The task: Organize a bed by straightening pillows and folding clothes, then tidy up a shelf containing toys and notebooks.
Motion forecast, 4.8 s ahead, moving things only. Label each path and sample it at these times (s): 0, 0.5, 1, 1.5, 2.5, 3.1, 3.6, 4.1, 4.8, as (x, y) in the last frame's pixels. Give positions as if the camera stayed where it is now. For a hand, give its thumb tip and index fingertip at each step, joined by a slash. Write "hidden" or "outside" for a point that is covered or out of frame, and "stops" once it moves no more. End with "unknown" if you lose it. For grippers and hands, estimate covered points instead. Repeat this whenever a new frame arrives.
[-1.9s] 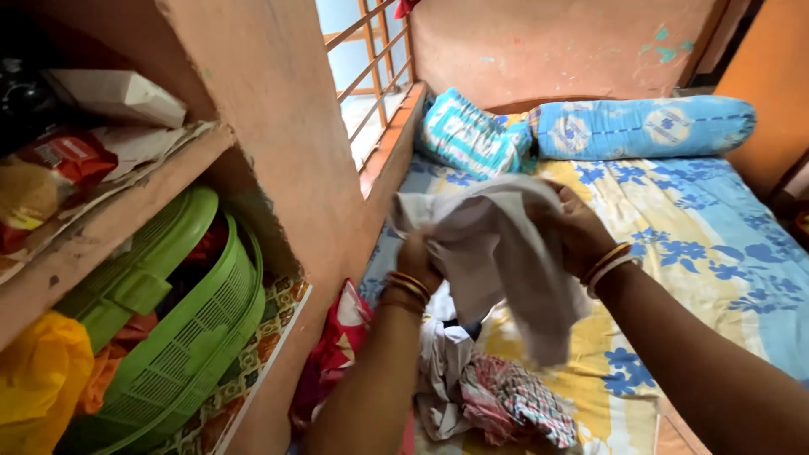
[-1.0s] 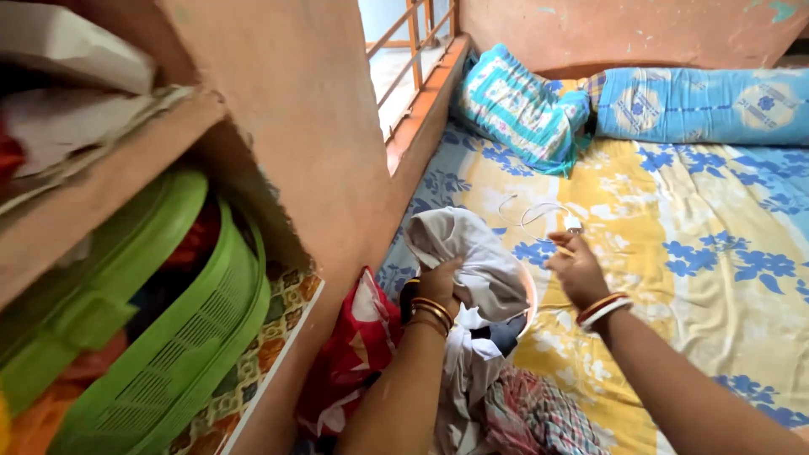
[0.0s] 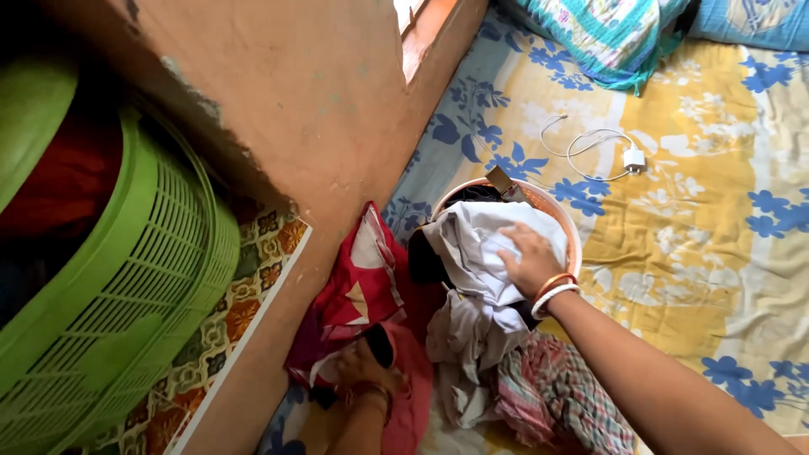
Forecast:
white shirt: (493, 250) outside outside outside outside outside outside outside hidden
pink drawstring shorts: (402, 379) (395, 384) (394, 439) (532, 453) (553, 391) (597, 330) (619, 272) (571, 180) (516, 261)
light grey garment: (465, 354) (465, 354) (465, 354) (465, 354) (465, 354) (467, 387) (485, 305) (475, 255) (456, 259)
left hand: (402, 375)/(360, 339) (390, 380)/(373, 378) (433, 340)/(449, 328) (531, 424)/(508, 317) (506, 280)/(503, 285) (471, 360)/(466, 359) (438, 204)/(476, 174) (467, 241)/(468, 245) (497, 317)/(488, 257)
right hand: (494, 263)/(495, 238) (532, 278)/(539, 255) (452, 386)/(421, 302) (545, 211)/(516, 180) (549, 320)/(534, 313) (603, 285)/(593, 279) (617, 224)/(608, 223) (558, 225)/(555, 207) (493, 323)/(493, 264)

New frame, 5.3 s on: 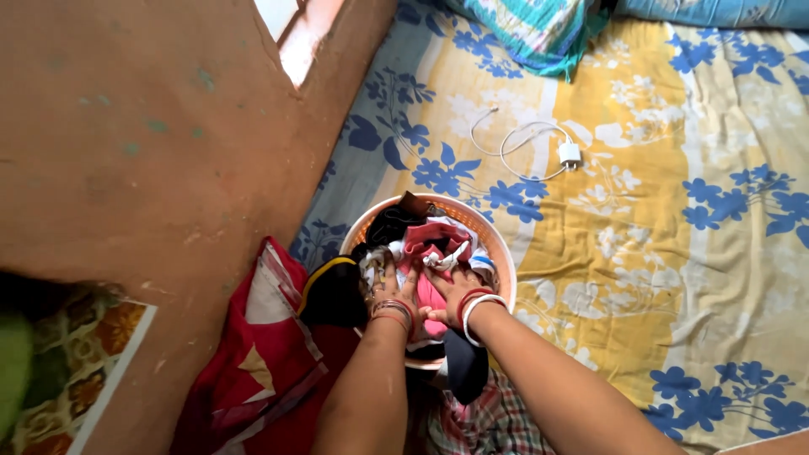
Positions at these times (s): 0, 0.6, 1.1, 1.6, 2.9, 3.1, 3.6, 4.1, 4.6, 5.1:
light grey garment: (379, 268) (339, 379) stops
round peach laundry basket: (430, 281) (430, 281) (430, 281) (427, 278) (430, 279) (427, 281) (428, 280) (421, 283) (413, 284) (425, 280)
dark garment with grey stripes: (465, 367) (465, 367) (440, 383) (429, 319) (421, 323) stops
black garment with yellow trim: (332, 293) (332, 293) (332, 293) (332, 293) (326, 292) (330, 297) (370, 322) (363, 291) (356, 289) (357, 280)
left hand: (431, 308)/(416, 253) (411, 383)/(372, 358) (431, 415)/(418, 407) (430, 315)/(386, 271) (350, 300)/(302, 276) (337, 305)/(313, 287) (359, 260)/(375, 253) (399, 297)/(338, 259) (390, 294)/(330, 259) (398, 288)/(313, 269)
right hand: (426, 315)/(426, 262) (477, 342)/(504, 312) (471, 324)/(478, 313) (469, 314)/(503, 280) (489, 315)/(498, 310) (487, 317)/(496, 311) (486, 316)/(495, 310) (482, 315)/(493, 310) (490, 271)/(510, 273) (507, 277)/(511, 267)

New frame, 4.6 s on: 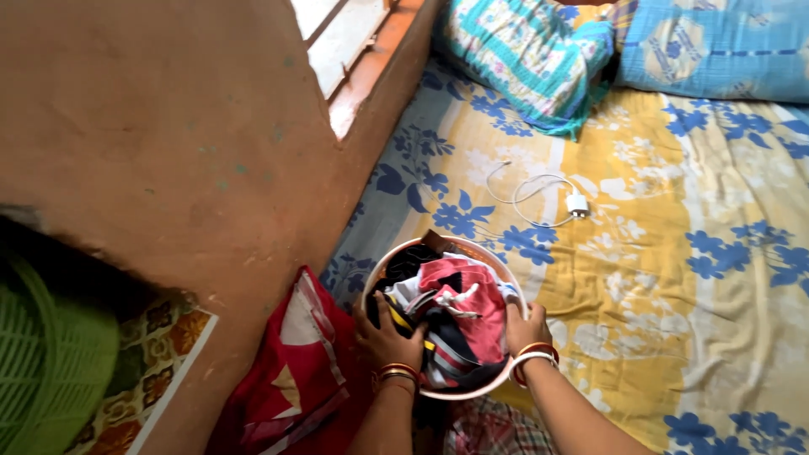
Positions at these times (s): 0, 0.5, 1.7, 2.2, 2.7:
round peach laundry basket: (445, 317) (456, 314) (457, 313) (504, 353) (505, 447)
black garment with yellow trim: (397, 318) (398, 310) (398, 313) (423, 364) outside
left hand: (427, 325)/(375, 291) (434, 318)/(361, 300) (433, 319)/(367, 299) (470, 380)/(395, 371) outside
right hand: (515, 307)/(533, 311) (531, 313)/(534, 305) (525, 315)/(532, 309) unknown

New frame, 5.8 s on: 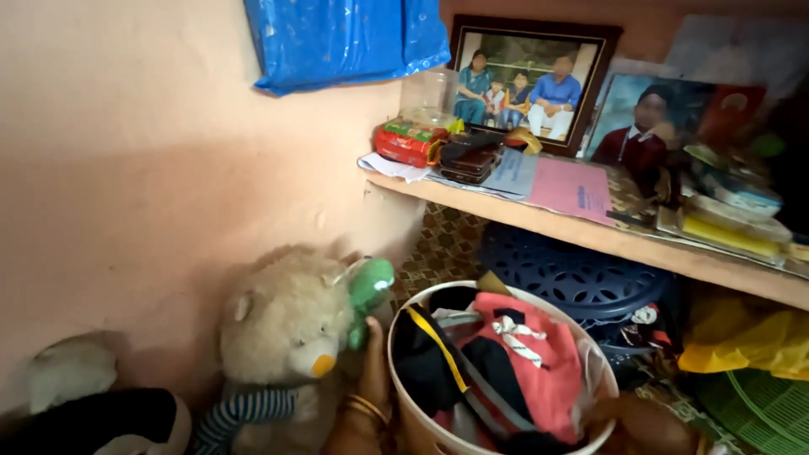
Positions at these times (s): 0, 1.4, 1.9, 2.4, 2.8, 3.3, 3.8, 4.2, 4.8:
round peach laundry basket: (501, 377) (453, 343) (436, 322) (415, 300) (394, 292) (414, 273) (422, 272) stops
left hand: (375, 320)/(429, 323) (429, 391)/(408, 376) (469, 350)/(414, 341) (462, 320)/(447, 324) (434, 297)/(417, 299) (423, 284)/(393, 264) (476, 298)/(430, 269) (536, 336)/(493, 282) outside/(740, 439)
right hand: (585, 406)/(569, 419) (513, 349)/(506, 355) (485, 350)/(485, 337) (469, 333)/(465, 314) (468, 346)/(468, 303) (464, 350)/(459, 311) (500, 359)/(500, 297) (564, 409)/(573, 338) outside

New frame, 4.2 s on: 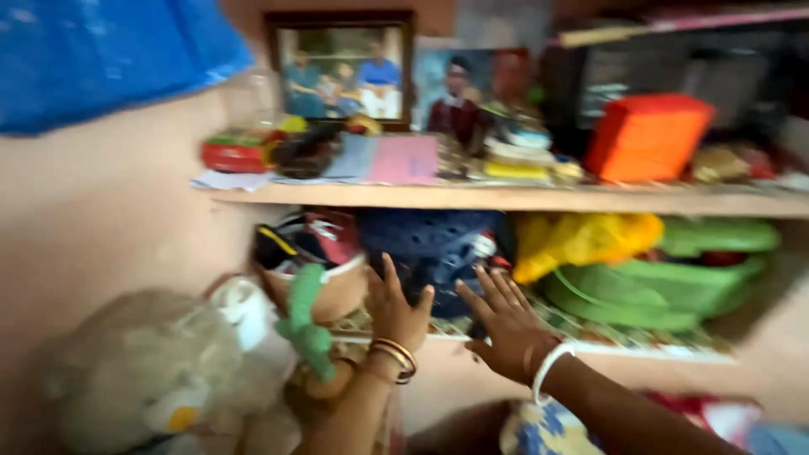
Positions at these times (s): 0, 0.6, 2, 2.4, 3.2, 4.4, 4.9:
left hand: (431, 289)/(380, 254) (620, 391)/(590, 313) (756, 446)/(787, 392) (773, 442)/(808, 386) outside/(754, 454) outside outside
right hand: (467, 344)/(459, 280) outside/(772, 378) outside outside outside outside outside

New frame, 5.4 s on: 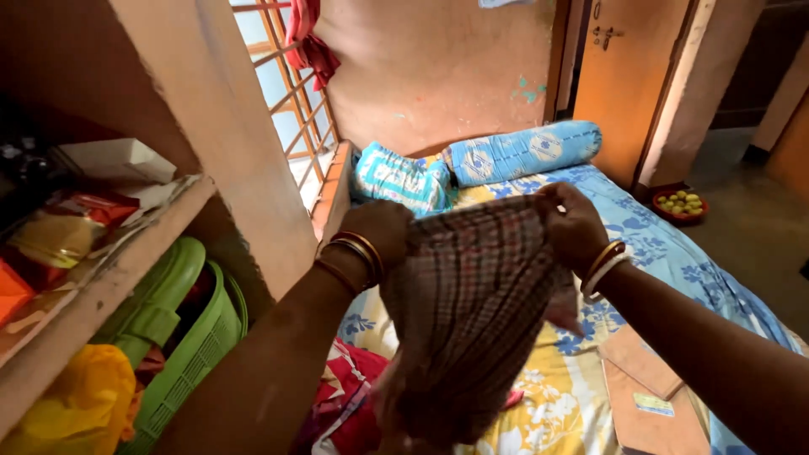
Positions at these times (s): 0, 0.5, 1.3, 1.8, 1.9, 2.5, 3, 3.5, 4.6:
red checked towel: (468, 310) (449, 307) (450, 308) (467, 318) (488, 331) (662, 305) outside (797, 255) outside
left hand: (413, 244)/(405, 228) (332, 188)/(338, 184) (234, 201)/(237, 198) (267, 194)/(280, 197) (323, 204)/(330, 206) (497, 249)/(503, 255) (662, 249)/(651, 221) (656, 217)/(666, 201) outside
right hand: (533, 204)/(536, 204) (559, 236)/(569, 229) (644, 205)/(648, 207) (656, 226)/(652, 225) (637, 210)/(620, 215) (777, 223)/(753, 228) outside/(800, 240) outside/(808, 270) outside

